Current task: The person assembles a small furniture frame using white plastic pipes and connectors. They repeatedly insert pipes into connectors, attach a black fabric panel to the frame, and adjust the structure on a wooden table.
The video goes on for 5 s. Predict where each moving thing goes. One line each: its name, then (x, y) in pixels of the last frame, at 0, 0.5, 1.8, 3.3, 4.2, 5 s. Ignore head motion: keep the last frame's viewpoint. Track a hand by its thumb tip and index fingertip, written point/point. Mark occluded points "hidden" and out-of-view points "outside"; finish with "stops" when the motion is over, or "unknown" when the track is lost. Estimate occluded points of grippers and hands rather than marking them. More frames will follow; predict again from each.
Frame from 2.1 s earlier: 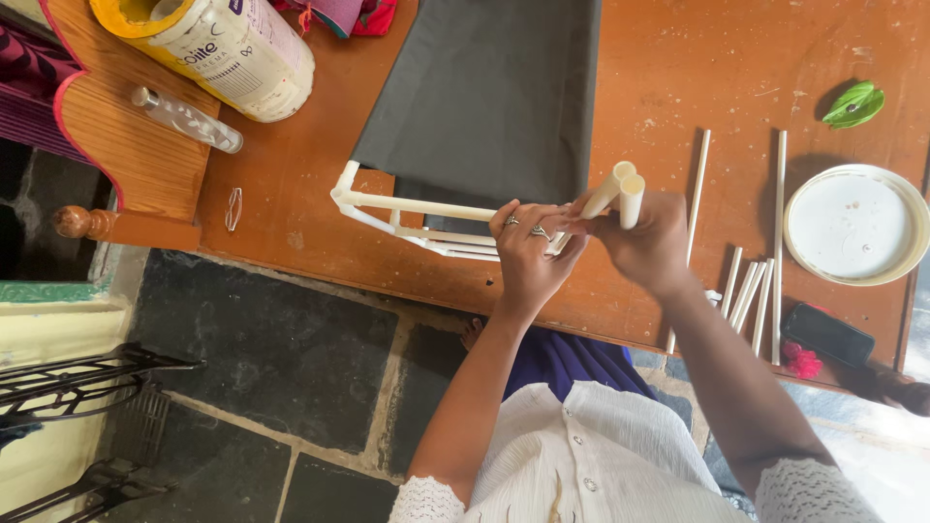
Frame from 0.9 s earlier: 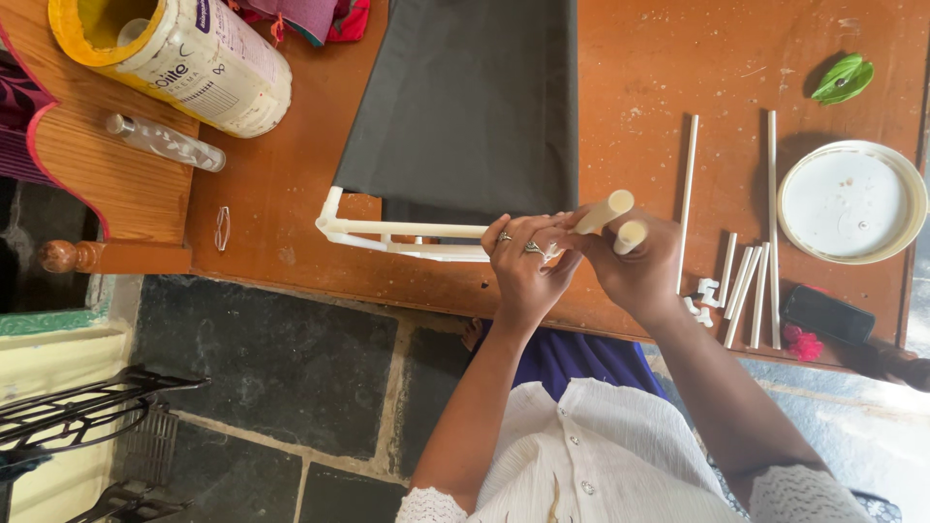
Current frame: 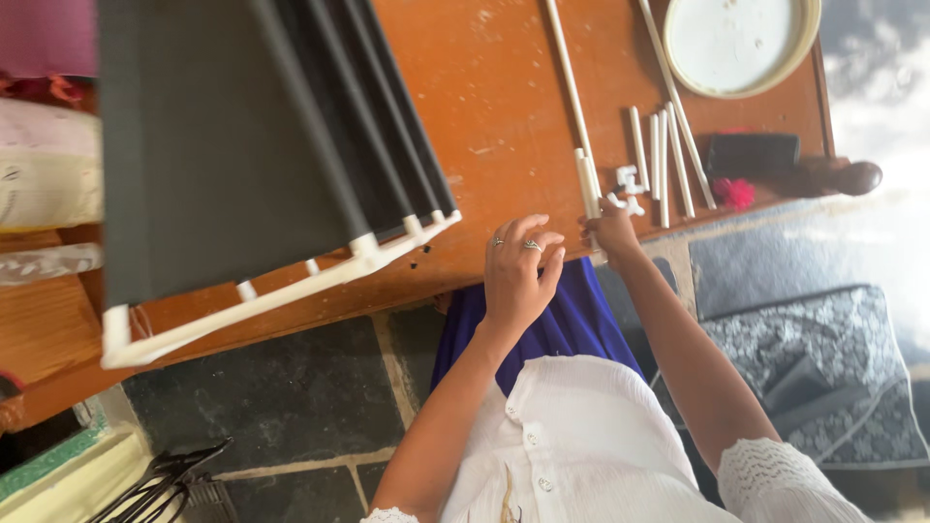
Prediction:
white pipe rack with black shelves: (291, 160) (291, 160) (291, 160) (277, 196) (285, 197) (333, 168)
pair of short white pipes: (589, 186) (633, 162) (623, 168) stops
black fabric panel: (218, 138) (218, 138) (218, 138) (200, 164) (212, 139) (256, 161)
medium white pipe: (240, 309) (240, 309) (240, 309) (215, 343) (160, 370) (359, 288)
left hand: (561, 251)/(557, 241) (580, 254)/(576, 247) (557, 245)/(554, 232) (397, 259)/(381, 271) (253, 304)/(220, 304) (306, 304)/(325, 302)
right hand: (586, 222)/(586, 205) (639, 196)/(645, 164) (603, 201)/(599, 189) (360, 188)/(363, 203) (371, 149)/(377, 163) (416, 223)/(444, 212)

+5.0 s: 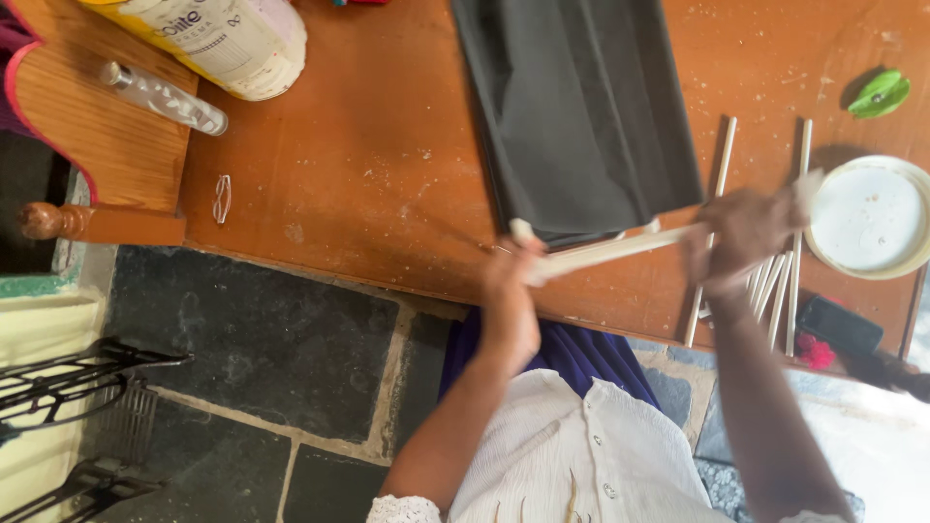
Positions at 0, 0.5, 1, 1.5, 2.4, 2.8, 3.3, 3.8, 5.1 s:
white pipe rack with black shelves: (589, 145) (527, 129) (540, 118) (543, 113) (555, 118) stops
black fabric panel: (567, 109) (508, 139) (522, 153) (528, 156) (516, 173) (510, 170) (508, 174) (461, 141) (535, 313)
medium white pipe: (654, 240) (773, 192) (806, 191) (819, 171) (850, 220) stops
white plastic corner connector: hidden (878, 82) hidden hidden hidden hidden hidden (883, 2) hidden
left hand: (528, 245)/(538, 250) (610, 279)/(610, 265) (690, 280)/(688, 264) (713, 271)/(705, 249) (639, 278)/(646, 278) (625, 299)/(637, 300) (639, 369)/(628, 362) (532, 162)/(497, 134) (527, 317)/(543, 310)
right hand: (692, 212)/(698, 215) (698, 288)/(672, 281) (693, 293)/(686, 280) (708, 275)/(704, 272) (671, 308)/(677, 297) (615, 195)/(635, 169) (594, 307)/(586, 281) (578, 291)/(583, 261) (783, 414)/(804, 375)

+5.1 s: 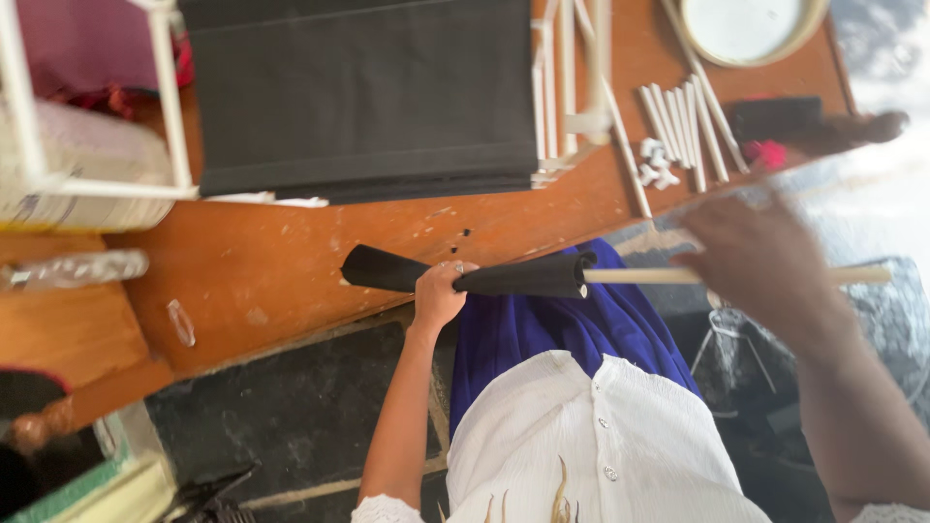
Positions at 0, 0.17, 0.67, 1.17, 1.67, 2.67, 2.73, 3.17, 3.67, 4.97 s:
black fabric panel: (465, 273) (496, 281) (518, 252) (575, 201) (586, 189) (586, 94) (572, 99) (580, 147) (490, 160) (754, 233)
long white pipe: (734, 275) (792, 309) (838, 191) (650, 92) (629, 108) (667, 97) stops
long white pipe: hidden hidden hidden (597, 158) (608, 159) (698, 250) (692, 258) (690, 199) (630, 124) (624, 111)
left hand: (465, 280)/(475, 267) (500, 284)/(514, 275) (509, 281)/(496, 277) (599, 248)/(581, 249) (628, 227)/(605, 229) (662, 105)/(623, 97) (635, 105)/(593, 97) (465, 203)/(401, 173) (590, 192)/(528, 174) (749, 253)/(733, 231)
right hand: (679, 257)/(681, 211) (701, 309)/(698, 295) outside (678, 191)/(662, 172) (647, 190)/(628, 173) (713, 261)/(712, 256) (721, 275)/(719, 270) (749, 308)/(752, 307) (649, 230)/(667, 230) (743, 276)/(774, 240)

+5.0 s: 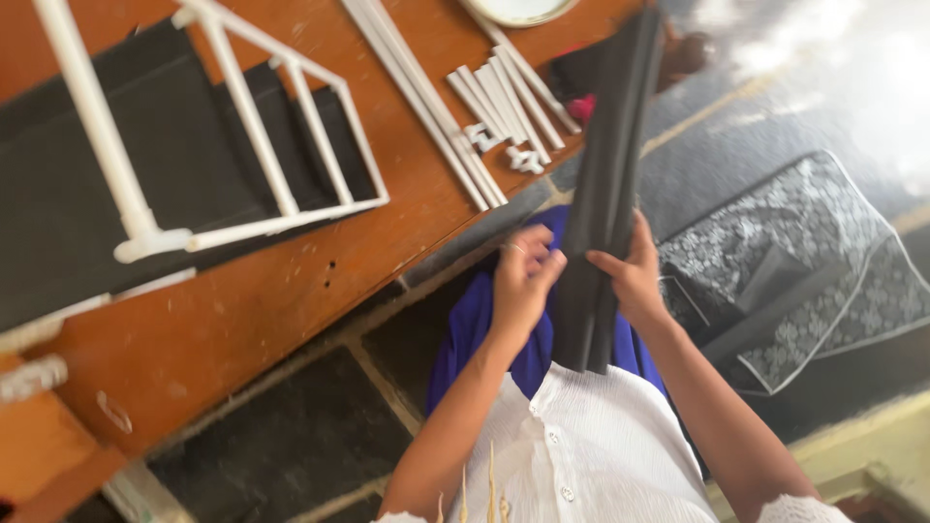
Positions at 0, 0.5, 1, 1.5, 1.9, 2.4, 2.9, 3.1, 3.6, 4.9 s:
white pipe rack with black shelves: (145, 174) (145, 174) (145, 174) (145, 174) (145, 174) (145, 174) (145, 174) (145, 174) (75, 255) (126, 209)
black fabric panel: (607, 196) (656, 299) (766, 284) (817, 303) stops
medium white pipe: (90, 102) (90, 102) (90, 102) (90, 102) (90, 102) (90, 102) (90, 102) (90, 102) (228, 97) (238, 40)
left hand: (563, 252)/(548, 228) outside outside outside outside outside (343, 461)/(355, 453) (271, 361)/(258, 338) (272, 237)/(229, 245) (347, 214)/(300, 209)
right hand: (589, 258)/(616, 208) (671, 305)/(692, 282) (757, 321)/(801, 313) (683, 300)/(697, 270) (636, 307)/(636, 270) (498, 337)/(489, 307) (386, 243)/(382, 232) (305, 198)/(299, 189) (252, 172)/(249, 177) outside

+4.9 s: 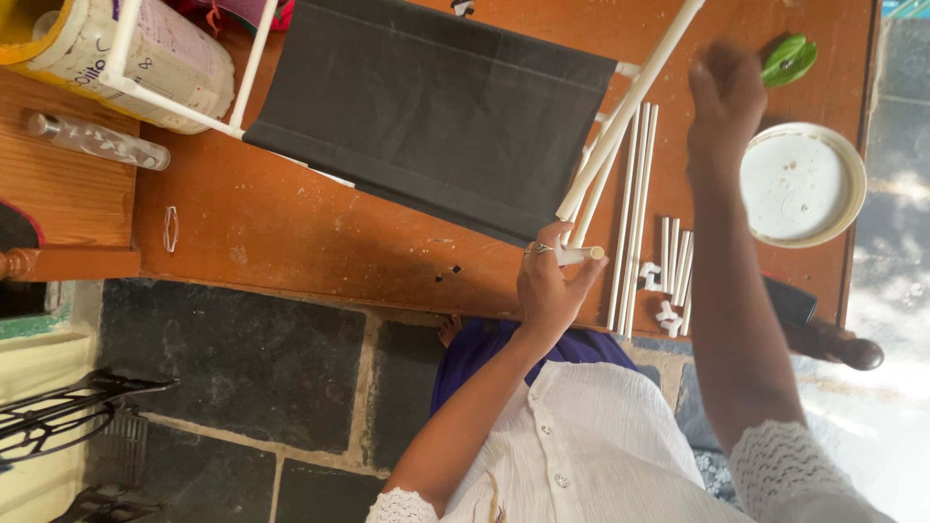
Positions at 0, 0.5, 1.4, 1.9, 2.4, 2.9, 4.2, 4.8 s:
white pipe rack with black shelves: (429, 116) (428, 113) (466, 128) stops
medium white pipe: (632, 99) (585, 158) (458, 206) (431, 186) (537, 153) (664, 238) (640, 228) (640, 228)
white plastic corner connector: hidden (688, 60) (592, 227) (578, 226) (611, 273) (638, 312) (688, 283) (713, 269)
left hand: (603, 256)/(570, 224) (510, 269)/(499, 259) (522, 216)/(535, 217) (491, 190)/(489, 205) (628, 287)/(606, 284) (655, 327)/(649, 300) (620, 303)/(617, 287) (624, 292)/(628, 281)
right hand: (698, 73)/(708, 51) (673, 86)/(670, 73) (593, 244)/(585, 227) (574, 246)/(574, 224) (594, 340)/(595, 307) (660, 289)/(661, 298) (683, 278)/(687, 274) (668, 278)/(667, 270)

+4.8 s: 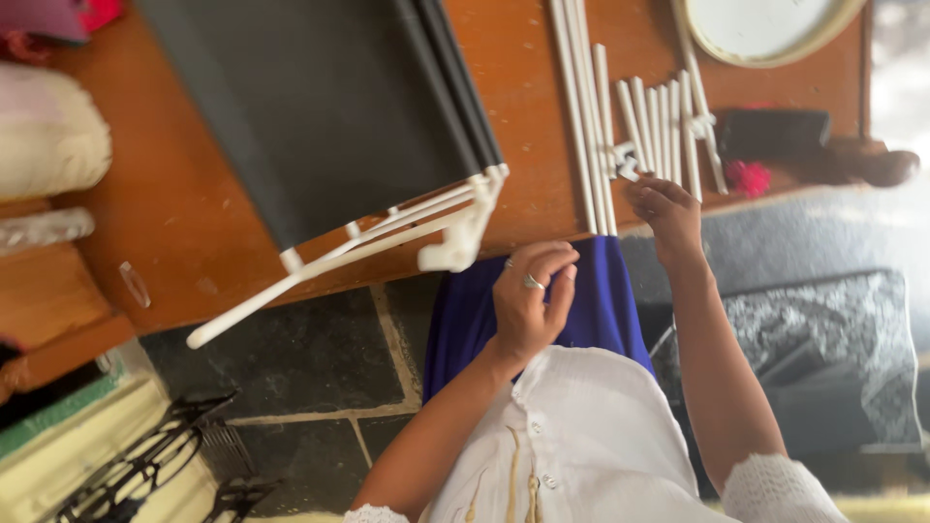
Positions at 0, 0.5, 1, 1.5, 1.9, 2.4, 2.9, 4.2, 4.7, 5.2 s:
white pipe rack with black shelves: (327, 116) (327, 116) (324, 111) (324, 110) (316, 121) (307, 133) (323, 128) (333, 118) (317, 147) (278, 167)
white plastic corner connector: (448, 253) (448, 253) (461, 282) (464, 266) (471, 265) (408, 237) (601, 247) (623, 66) stops
left hand: (567, 270)/(566, 259) (450, 290)/(425, 243) (470, 299)/(496, 275) (487, 281)/(480, 245) (493, 257)/(462, 252) (448, 225)/(424, 266) (603, 276)/(589, 241) (496, 197)/(503, 184) (452, 242)/(451, 214) (405, 262)/(379, 242)
right hand: (645, 191)/(642, 180) (484, 259)/(471, 227) (493, 258)/(482, 250) (493, 240)/(478, 223) (492, 233)/(477, 235) (499, 242)/(485, 253) (599, 268)/(580, 231) (653, 175)/(648, 168) (480, 265)/(465, 233) (392, 266)/(381, 251)

